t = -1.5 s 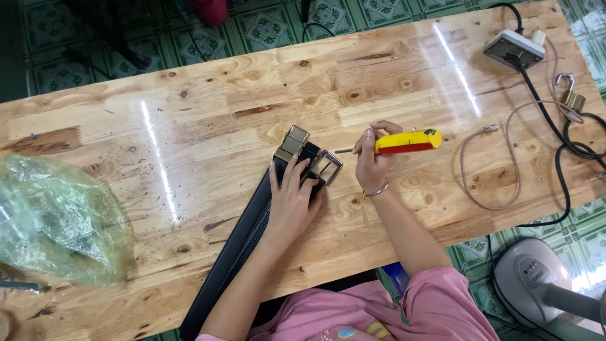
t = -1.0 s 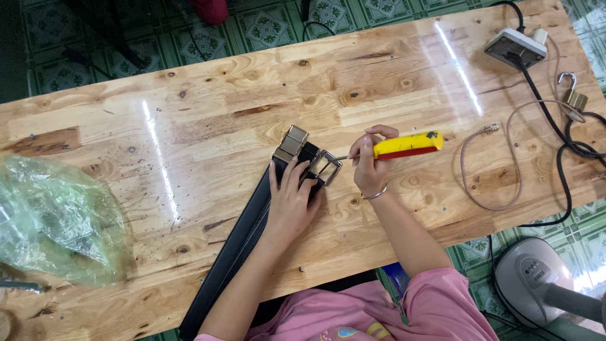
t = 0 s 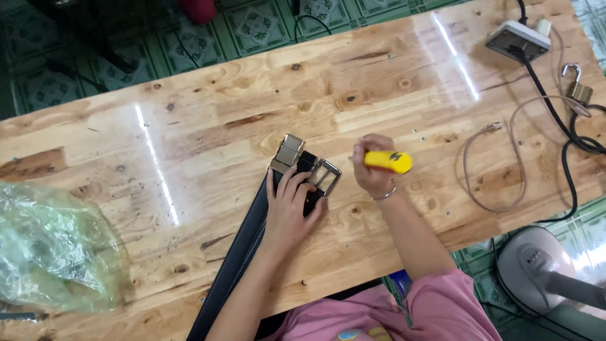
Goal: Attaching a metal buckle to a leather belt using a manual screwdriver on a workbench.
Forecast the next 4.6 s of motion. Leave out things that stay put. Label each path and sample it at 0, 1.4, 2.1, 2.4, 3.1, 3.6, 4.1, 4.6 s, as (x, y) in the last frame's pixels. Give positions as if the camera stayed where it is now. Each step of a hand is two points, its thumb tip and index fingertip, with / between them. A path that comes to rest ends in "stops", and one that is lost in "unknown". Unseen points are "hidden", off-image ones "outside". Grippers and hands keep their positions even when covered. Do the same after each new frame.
yellow and red screwdriver: (379, 160) (299, 162) (313, 116) (328, 114) (336, 115) stops
left hand: (323, 198)/(314, 193) (296, 188)/(273, 158) (297, 187)/(289, 174) (296, 187)/(289, 173) (298, 187)/(291, 172) (298, 189)/(294, 174) (301, 189)/(299, 179) (303, 188)/(299, 179)
right hand: (357, 148)/(358, 154) (294, 165)/(297, 140) (306, 86)/(316, 85) (323, 93)/(341, 74) (333, 95)/(355, 76) (336, 96)/(356, 82) stops

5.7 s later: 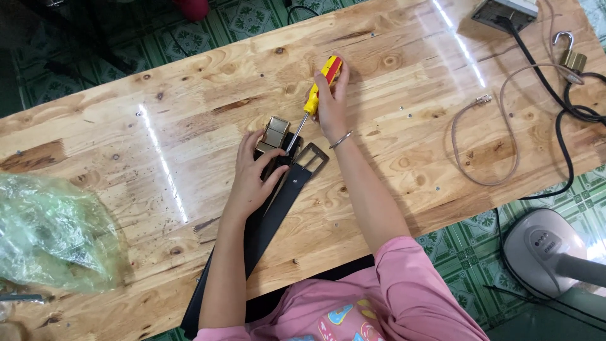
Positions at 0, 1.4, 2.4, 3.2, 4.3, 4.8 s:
right hand: (318, 73)/(335, 55) (312, 75)/(329, 55) (313, 75)/(333, 53) (320, 76)/(352, 54) (317, 74)/(343, 53) (317, 74)/(342, 53)

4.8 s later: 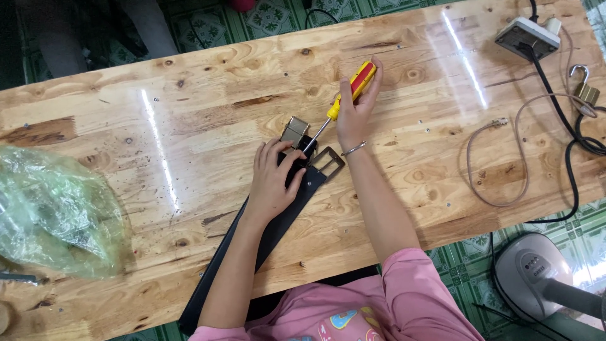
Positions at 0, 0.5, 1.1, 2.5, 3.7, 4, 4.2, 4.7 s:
left hand: (302, 169)/(303, 157) (302, 169)/(303, 158) (302, 168)/(302, 155) (303, 168)/(303, 156) (257, 153)/(229, 133) (107, 169)/(45, 191) (129, 158)/(57, 172) (271, 156)/(266, 146)
right hand: (345, 77)/(373, 60) (344, 78)/(371, 60) (344, 78)/(370, 59) (338, 77)/(371, 55) (334, 81)/(364, 58) stops

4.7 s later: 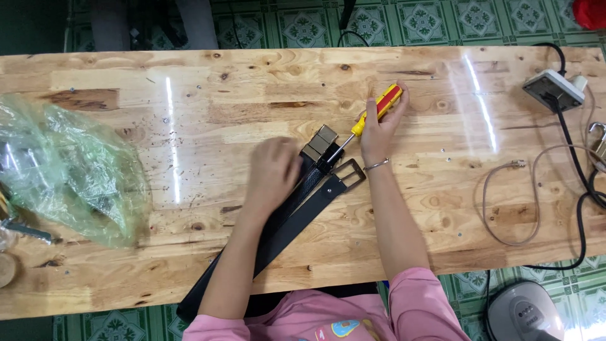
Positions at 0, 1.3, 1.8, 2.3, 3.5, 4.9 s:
left hand: (302, 158)/(298, 147) (322, 172)/(323, 151) (321, 171)/(323, 150) (322, 172)/(323, 151) (323, 171)/(324, 151) (315, 164)/(305, 148)

